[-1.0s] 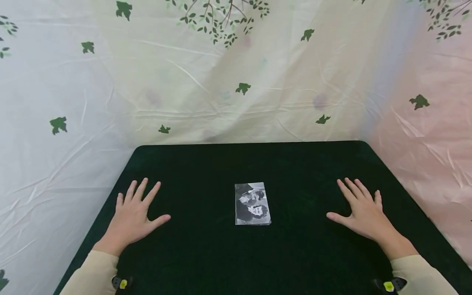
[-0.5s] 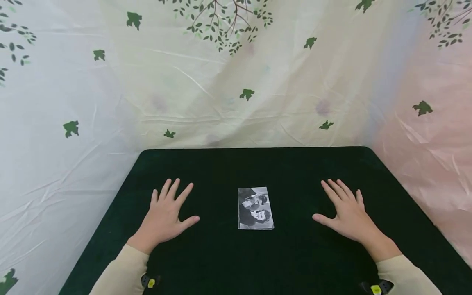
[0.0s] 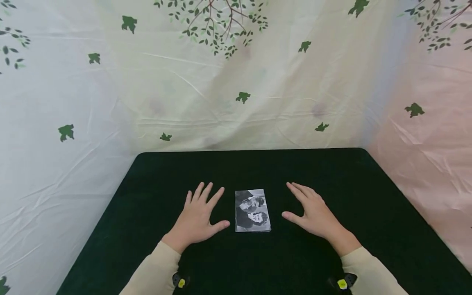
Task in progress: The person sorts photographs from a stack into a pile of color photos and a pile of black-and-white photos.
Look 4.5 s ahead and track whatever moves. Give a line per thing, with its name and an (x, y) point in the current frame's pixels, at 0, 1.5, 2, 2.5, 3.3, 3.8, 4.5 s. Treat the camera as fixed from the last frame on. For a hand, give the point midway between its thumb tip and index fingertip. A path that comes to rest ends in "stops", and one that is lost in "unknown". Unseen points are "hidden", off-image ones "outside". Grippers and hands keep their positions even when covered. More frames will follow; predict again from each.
black-and-white photo of two people: (252, 211) (252, 211) (252, 210) (252, 210) (255, 208) (243, 206) (209, 207)
left hand: (227, 204) (245, 218) (245, 217) (243, 217) (245, 210) (229, 201) (194, 204)
right hand: (286, 198) (260, 212) (262, 210) (261, 210) (267, 202) (258, 202) (223, 204)

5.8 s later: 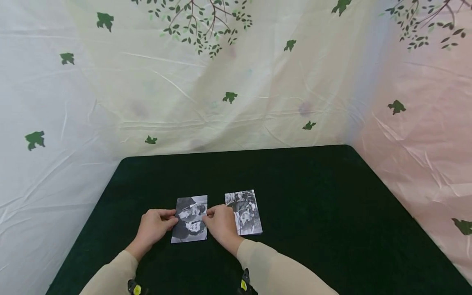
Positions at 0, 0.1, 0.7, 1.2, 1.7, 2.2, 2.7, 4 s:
left hand: (177, 215) (178, 216) (178, 217) (177, 215) (203, 203) (225, 207) (230, 211) (230, 213)
right hand: (204, 214) (205, 214) (205, 215) (206, 212) (257, 195) (258, 201) (256, 205) (255, 206)

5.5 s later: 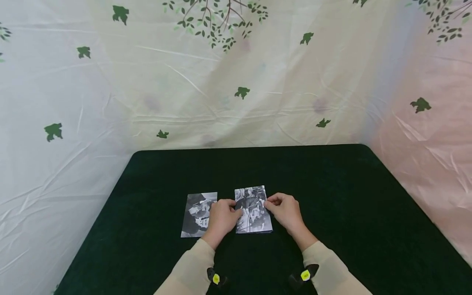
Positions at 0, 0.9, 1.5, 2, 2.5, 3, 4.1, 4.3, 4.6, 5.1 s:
black-and-white crowd scene photo: (252, 209) (252, 199) (250, 197) (235, 198) (222, 200) (209, 204) (201, 212) stops
left hand: (240, 206) (237, 193) (234, 190) (220, 192) (206, 195) (194, 199) (187, 206) (187, 208) stops
right hand: (267, 202) (268, 194) (267, 191) (252, 191) (238, 193) (225, 198) (215, 206) stops

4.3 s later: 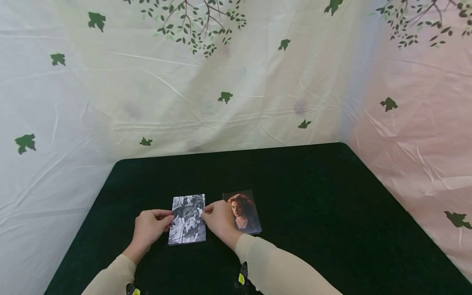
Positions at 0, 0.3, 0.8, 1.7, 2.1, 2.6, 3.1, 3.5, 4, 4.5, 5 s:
color portrait photo of a red-haired woman: (243, 212) (243, 212) (243, 212) (243, 212) (241, 213) (241, 213) (242, 213) (242, 214) (241, 214) (242, 213) (254, 207)
left hand: (173, 215) (174, 217) (175, 218) (213, 208) (230, 211) (230, 213) (231, 213) (230, 213) (231, 212) (230, 210) (240, 204)
right hand: (202, 212) (203, 213) (204, 214) (251, 195) (256, 204) (254, 210) (254, 210) (254, 209) (254, 210) (255, 207) (269, 201)

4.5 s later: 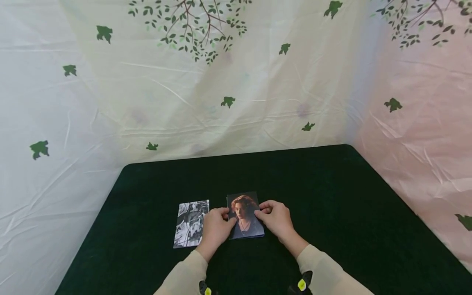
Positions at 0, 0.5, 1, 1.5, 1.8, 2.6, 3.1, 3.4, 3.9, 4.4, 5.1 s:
color portrait photo of a red-haired woman: (245, 215) (257, 210) (286, 207) (291, 208) (290, 210) stops
left hand: (234, 213) (243, 207) (272, 205) (277, 206) (277, 208) (278, 209) (278, 209) (278, 210) (280, 209) (240, 200) (226, 208)
right hand: (259, 209) (272, 203) (300, 199) (305, 201) (304, 204) (304, 205) (304, 206) (304, 206) (305, 204) (294, 199) (260, 208)

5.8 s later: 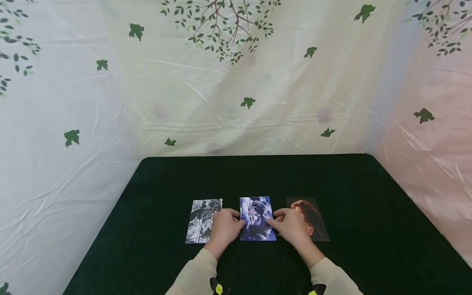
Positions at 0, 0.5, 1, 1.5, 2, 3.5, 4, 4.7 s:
blue-toned color photo: (257, 218) (257, 218) (257, 218) (257, 217) (258, 215) (310, 208) (307, 215) (307, 218)
left hand: (243, 218) (244, 218) (244, 216) (244, 214) (243, 212) (295, 206) (294, 213) (294, 220)
right hand: (271, 217) (271, 219) (270, 218) (271, 216) (273, 213) (327, 204) (322, 213) (321, 216)

